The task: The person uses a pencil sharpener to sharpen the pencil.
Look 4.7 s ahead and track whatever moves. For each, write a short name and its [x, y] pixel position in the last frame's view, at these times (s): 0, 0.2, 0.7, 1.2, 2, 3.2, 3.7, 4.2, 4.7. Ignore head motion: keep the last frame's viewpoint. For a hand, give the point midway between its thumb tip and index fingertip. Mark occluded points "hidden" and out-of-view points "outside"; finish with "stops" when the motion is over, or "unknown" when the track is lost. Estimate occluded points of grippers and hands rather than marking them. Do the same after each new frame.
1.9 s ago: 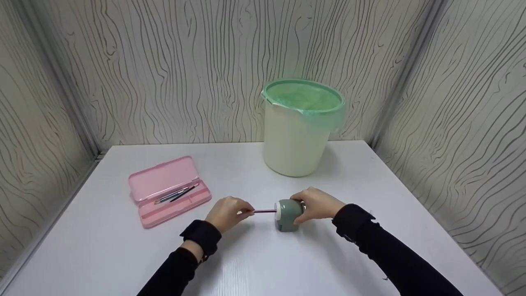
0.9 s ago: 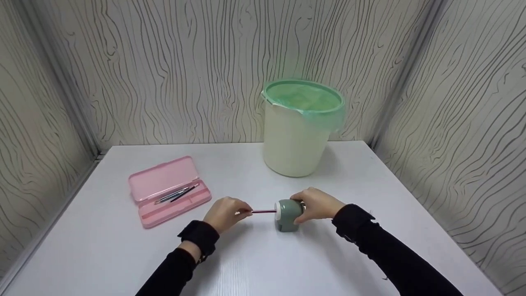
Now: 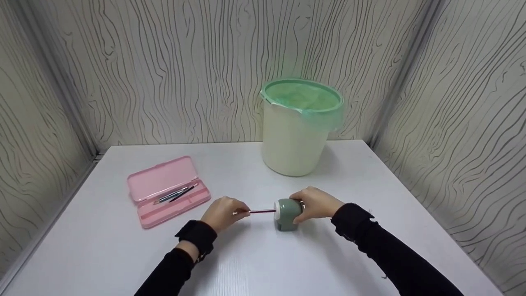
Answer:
red pencil: [259, 211] [258, 212] [254, 211] [244, 211] [252, 201] [269, 187] [269, 188] [258, 193] [251, 202]
left hand: [256, 220] [255, 220] [247, 221] [237, 223] [247, 216] [265, 209] [267, 211] [257, 205] [259, 209]
right hand: [298, 221] [298, 221] [299, 222] [298, 222] [296, 217] [269, 204] [267, 206] [264, 207] [267, 210]

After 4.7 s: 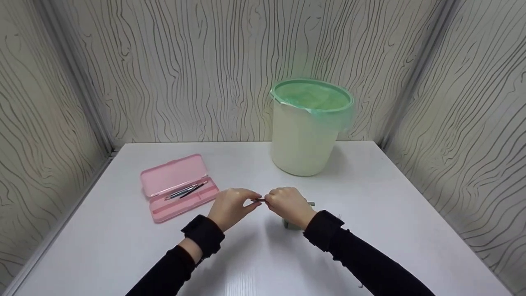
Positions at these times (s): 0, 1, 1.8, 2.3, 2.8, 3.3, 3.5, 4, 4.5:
red pencil: [260, 200] [243, 201] [203, 198] [192, 189] [187, 190] [186, 190] [186, 190] [185, 190] hidden
left hand: [267, 207] [241, 213] [172, 212] [174, 213] [172, 217] stops
right hand: [275, 208] [261, 206] [231, 196] [222, 192] [213, 195] stops

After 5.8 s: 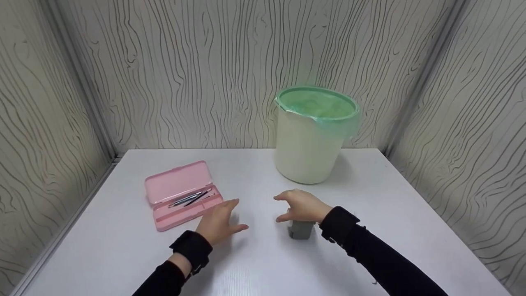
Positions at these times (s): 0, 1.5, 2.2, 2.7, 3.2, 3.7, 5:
green hand-crank pencil sharpener: [301, 227] [288, 220] [284, 215] [279, 214] [273, 221] [274, 229] [271, 226]
left hand: [249, 221] [282, 228] [286, 226] [282, 226] [274, 233] [275, 240] [277, 236]
right hand: [283, 216] [294, 220] [290, 217] [286, 219] [290, 222] [285, 232] [280, 235]

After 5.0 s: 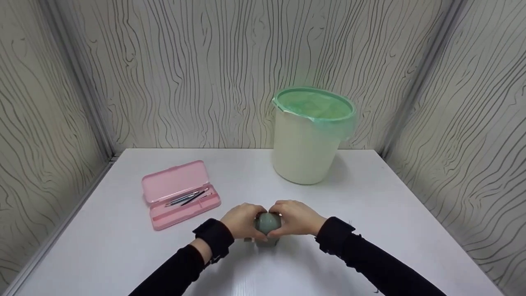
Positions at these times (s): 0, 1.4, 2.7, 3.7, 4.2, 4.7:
transparent shavings drawer: hidden hidden hidden [289, 235] [296, 227] [313, 180]
right hand: [276, 234] [278, 243] [281, 245] [298, 243] [308, 234] [325, 190]

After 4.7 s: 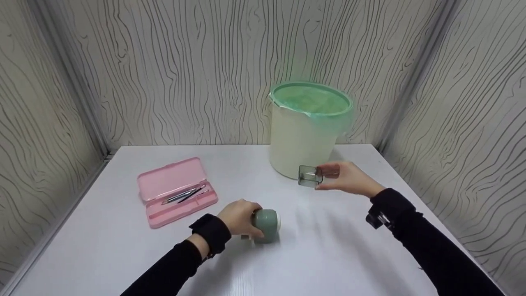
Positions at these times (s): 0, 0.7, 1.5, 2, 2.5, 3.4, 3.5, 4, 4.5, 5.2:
transparent shavings drawer: [310, 176] [335, 106] [329, 99] hidden hidden [323, 101] [324, 99] [329, 99] [332, 108] [308, 181]
right hand: [322, 185] [346, 118] [345, 106] [330, 97] [328, 102] [337, 100] [339, 100] [342, 109] [344, 121] [321, 191]

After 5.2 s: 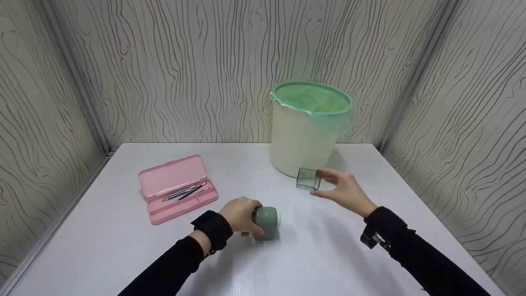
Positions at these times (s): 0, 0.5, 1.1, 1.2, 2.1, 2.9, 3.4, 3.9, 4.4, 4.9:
green hand-crank pencil sharpener: [265, 223] [266, 222] [266, 223] [266, 223] [266, 223] [266, 223] [266, 223] [265, 223] [287, 206] [330, 189]
transparent shavings drawer: [308, 179] [295, 219] [287, 229] [286, 228] [282, 228] [276, 233] hidden hidden hidden hidden
left hand: [269, 229] [269, 229] [269, 229] [269, 229] [269, 230] [269, 229] [269, 229] [269, 229] [256, 208] [234, 188]
right hand: [320, 189] [307, 226] [297, 236] [296, 235] [288, 234] [278, 238] [276, 238] [275, 237] [296, 220] [336, 206]

